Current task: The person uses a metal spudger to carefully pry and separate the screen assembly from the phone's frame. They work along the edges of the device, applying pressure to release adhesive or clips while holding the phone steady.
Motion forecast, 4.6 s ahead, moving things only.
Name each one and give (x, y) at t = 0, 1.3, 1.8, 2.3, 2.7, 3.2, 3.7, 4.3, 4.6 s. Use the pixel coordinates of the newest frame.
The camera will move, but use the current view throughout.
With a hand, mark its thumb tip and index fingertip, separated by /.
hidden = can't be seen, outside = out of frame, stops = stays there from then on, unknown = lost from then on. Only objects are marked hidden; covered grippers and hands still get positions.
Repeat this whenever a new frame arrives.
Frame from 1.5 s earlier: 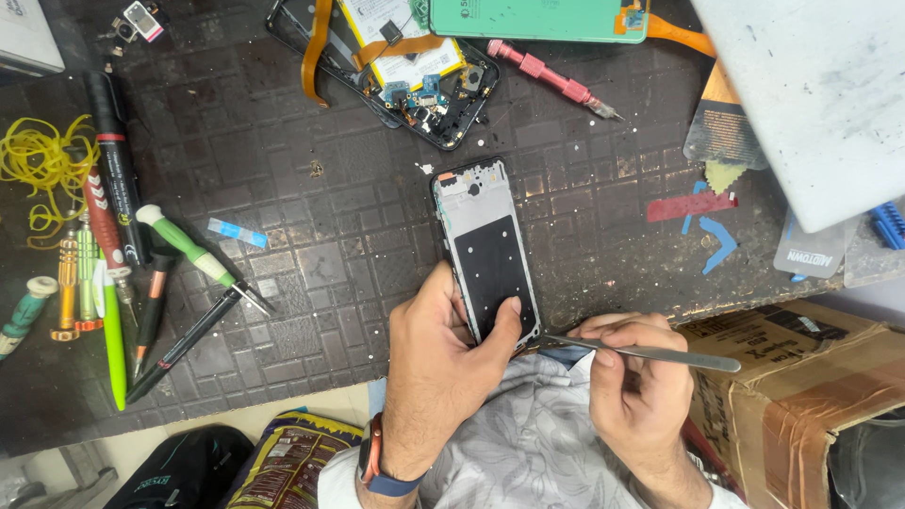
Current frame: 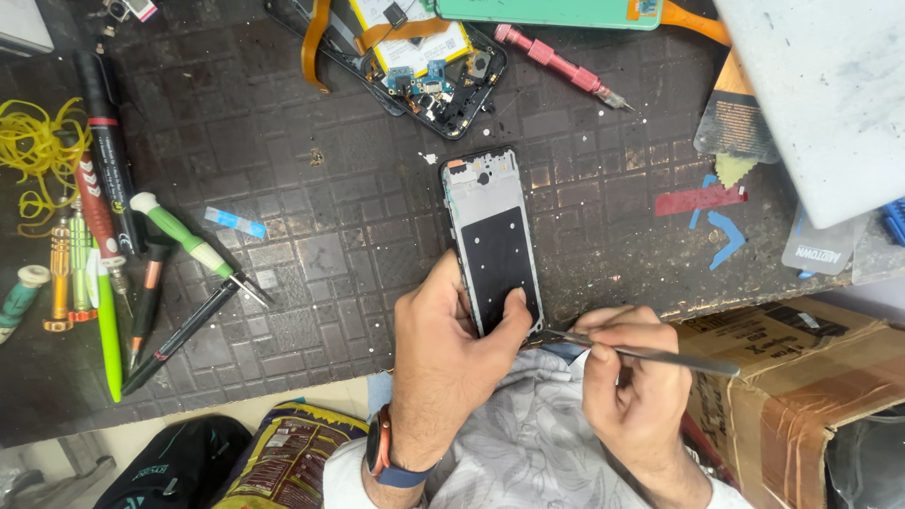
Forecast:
slim metal spudger tweezers: (643, 352) (635, 347) (638, 343) (598, 296) (564, 301) (564, 304) (612, 289) (629, 276) (639, 273)
left hand: (519, 291)/(502, 268) (522, 292)/(509, 265) (522, 291)/(510, 266) (521, 296)/(509, 274) (523, 300)/(507, 287) (527, 308)/(511, 284) (529, 305)/(517, 277) (531, 305)/(495, 280) (530, 308)/(497, 280)
right hand: (595, 336)/(606, 325) (588, 330)/(596, 321) (588, 326)/(591, 316) (581, 325)/(588, 300) (550, 317)/(567, 310) (558, 321)/(571, 308) (608, 293)/(601, 308) (633, 291)/(610, 264) (636, 284)/(619, 270)

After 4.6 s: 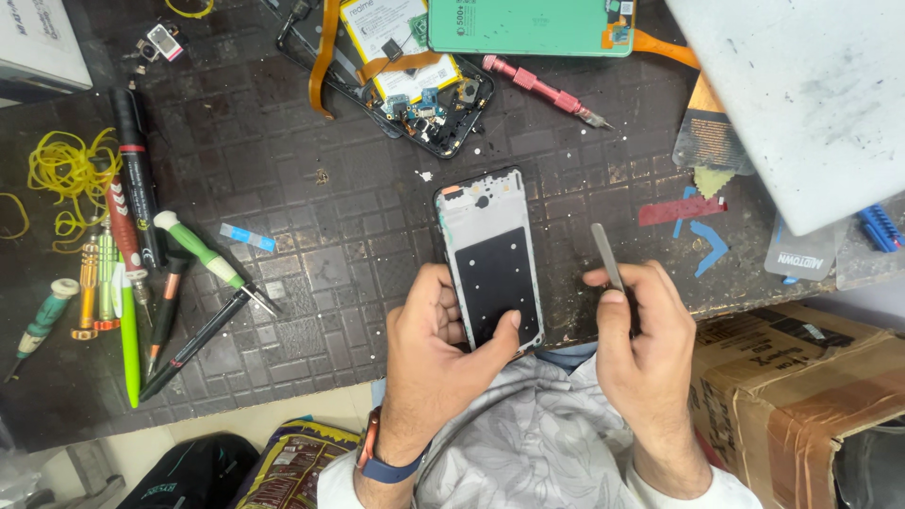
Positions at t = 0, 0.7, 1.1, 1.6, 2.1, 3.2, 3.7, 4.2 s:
silver and black phone frame: (489, 260) (535, 280) (535, 279) (536, 281) (535, 271) (451, 264) stops
slim metal spudger tweezers: (617, 280) (614, 219) (572, 209) (571, 184) (719, 183) (735, 260) (682, 318) (642, 303)
left hand: (513, 314)/(482, 289) (531, 332)/(511, 317) (533, 330)/(512, 325) (532, 328)/(509, 327) (534, 319)/(513, 311) (503, 297)/(486, 265) (506, 296)/(493, 275) (508, 293)/(498, 277)
right hand: (614, 290)/(598, 277) (579, 215)/(592, 198) (571, 209)/(580, 194) (575, 189)/(592, 172) (712, 198)/(684, 222) (701, 235)/(716, 217) (608, 328)/(634, 304) (579, 305)/(610, 289)

